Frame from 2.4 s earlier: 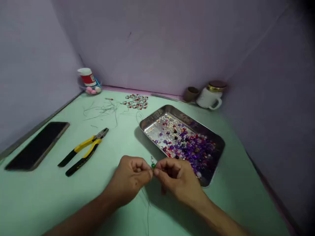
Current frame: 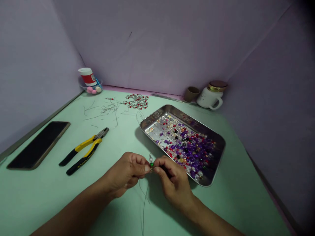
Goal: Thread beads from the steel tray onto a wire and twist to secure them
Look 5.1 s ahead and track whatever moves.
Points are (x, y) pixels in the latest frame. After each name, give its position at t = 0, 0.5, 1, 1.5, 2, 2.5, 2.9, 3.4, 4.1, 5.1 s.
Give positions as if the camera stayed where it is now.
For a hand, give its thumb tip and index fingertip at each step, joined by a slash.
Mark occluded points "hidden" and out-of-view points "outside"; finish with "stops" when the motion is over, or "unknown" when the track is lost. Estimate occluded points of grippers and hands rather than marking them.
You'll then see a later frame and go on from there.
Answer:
thin wire with green and clear beads: (152, 165) (154, 167) (151, 179) (165, 200) (156, 176) (155, 175) (158, 184) (159, 180) (158, 170) (157, 170)
left hand: (153, 167)/(144, 171) (156, 174)/(148, 172) (149, 191)/(145, 185) (163, 215)/(157, 215) (157, 186)/(150, 181) (155, 183)/(151, 176) (157, 197)/(154, 191) (160, 183)/(152, 184) (159, 177)/(152, 175) (158, 174)/(155, 179)
right hand: (156, 167)/(153, 171) (159, 169)/(155, 173) (155, 181)/(157, 188) (163, 188)/(168, 197) (169, 199)/(166, 204) (167, 192)/(169, 202) (162, 186)/(157, 171) (156, 168)/(159, 170) (159, 181)/(161, 188) (158, 173)/(158, 166)

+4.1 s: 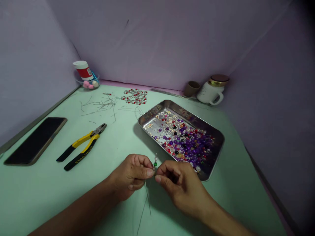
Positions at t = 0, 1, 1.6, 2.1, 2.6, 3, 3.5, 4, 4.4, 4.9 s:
thin wire with green and clear beads: (155, 166) (154, 166) (154, 166) (147, 145) (151, 131) (153, 131) (153, 133) (152, 130) (153, 137) (152, 130)
left hand: (156, 173)/(149, 171) (155, 170)/(152, 175) (154, 172)/(151, 175) (149, 150)/(144, 153) (147, 136)/(149, 140) (151, 137)/(150, 139) (152, 139)/(153, 141) (150, 135)/(148, 136) (151, 137)/(147, 138) (153, 132)/(151, 130)
right hand: (156, 177)/(158, 183) (155, 169)/(155, 162) (154, 170)/(154, 161) (147, 154)/(148, 144) (151, 135)/(152, 130) (153, 132)/(154, 128) (154, 137)/(157, 133) (161, 128)/(157, 117) (160, 134)/(152, 139) (151, 132)/(152, 132)

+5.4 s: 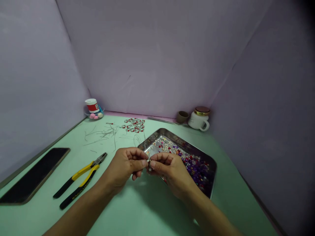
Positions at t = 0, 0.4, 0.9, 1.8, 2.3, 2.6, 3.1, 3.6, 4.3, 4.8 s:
left hand: (150, 163)/(148, 160) (145, 153)/(144, 164) (151, 167)/(144, 172) (153, 169)/(151, 172) (152, 167)/(151, 171) (150, 169)/(149, 176) (151, 166)/(149, 169) (148, 168)/(149, 173) (148, 166)/(150, 171) (150, 164)/(150, 166)
right hand: (149, 163)/(150, 163) (160, 164)/(152, 167) (160, 157)/(155, 154) (152, 160)/(152, 162) (151, 166)/(152, 170) (151, 167)/(152, 171) (152, 164)/(152, 168) (153, 168)/(150, 172) (151, 165)/(151, 168) (149, 163)/(152, 165)

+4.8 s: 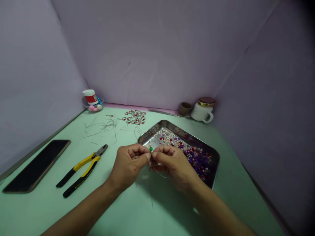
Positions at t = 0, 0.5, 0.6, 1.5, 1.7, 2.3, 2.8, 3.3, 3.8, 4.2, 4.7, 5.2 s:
thin wire with green and clear beads: (151, 151) (150, 151) (150, 149) (157, 161) (158, 160) (156, 155) (159, 158) (148, 161) (147, 168) (148, 172) stops
left hand: (152, 155)/(152, 158) (151, 154)/(151, 157) (151, 153)/(151, 156) (158, 163)/(155, 164) (159, 166)/(158, 165) (157, 162)/(154, 162) (158, 165)/(156, 165) (150, 164)/(145, 165) (148, 171)/(144, 174) (150, 181)/(146, 177) (151, 182)/(147, 182) (149, 180)/(147, 181)
right hand: (150, 155)/(154, 157) (150, 153)/(154, 160) (150, 153)/(152, 159) (153, 152)/(158, 151) (154, 153)/(158, 154) (159, 145)/(157, 150) (158, 148)/(162, 154) (147, 172)/(151, 177) (151, 183)/(148, 183) (158, 180)/(155, 183) (160, 180)/(156, 184) (161, 184)/(154, 188)

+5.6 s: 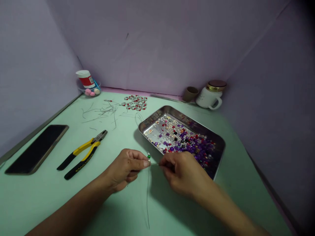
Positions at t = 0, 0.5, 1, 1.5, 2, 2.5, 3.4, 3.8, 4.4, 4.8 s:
thin wire with green and clear beads: (149, 159) (149, 160) (146, 153) (148, 155) (148, 154) (148, 154) (148, 154) (148, 154) (145, 151) (135, 143)
left hand: (151, 163)/(146, 165) (151, 164)/(147, 167) (147, 158)/(144, 162) (148, 160)/(146, 162) (148, 158)/(147, 162) (149, 158)/(147, 162) (149, 157)/(147, 162) (149, 157)/(147, 162) (146, 155)/(144, 158) (138, 146)/(136, 148)
right hand: (166, 169)/(160, 172) (203, 145)/(201, 151) (197, 137)/(190, 135) (177, 139)/(171, 141) (192, 130)/(183, 129) (191, 149)/(180, 147) (221, 142)/(211, 139) (192, 140)/(187, 142) (187, 129)/(184, 128) (145, 198)/(149, 185)

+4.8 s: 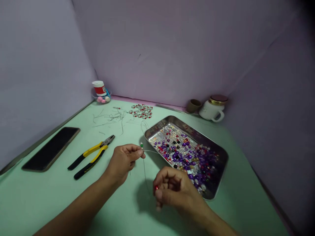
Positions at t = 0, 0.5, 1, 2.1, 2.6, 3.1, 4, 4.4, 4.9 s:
thin wire with green and clear beads: (142, 147) (127, 136) (121, 133) (126, 136) (126, 136) (120, 132) (113, 129) (115, 130) (118, 131)
small red bead: (157, 188) (153, 179) (154, 179) (154, 178) (149, 176) (112, 202) stops
left hand: (146, 151)/(143, 153) (130, 142)/(130, 142) (124, 137)/(126, 139) (128, 143)/(129, 141) (129, 142)/(129, 140) (125, 136)/(125, 137) (118, 133)/(118, 134) (120, 134)/(120, 136) (121, 136)/(122, 137)
right hand: (152, 198)/(156, 188) (153, 182)/(152, 178) (155, 183)/(153, 177) (153, 182)/(153, 176) (153, 183)/(153, 178) (154, 180)/(153, 179) (124, 197)/(117, 196) (123, 201)/(116, 197) (117, 213)/(112, 208)

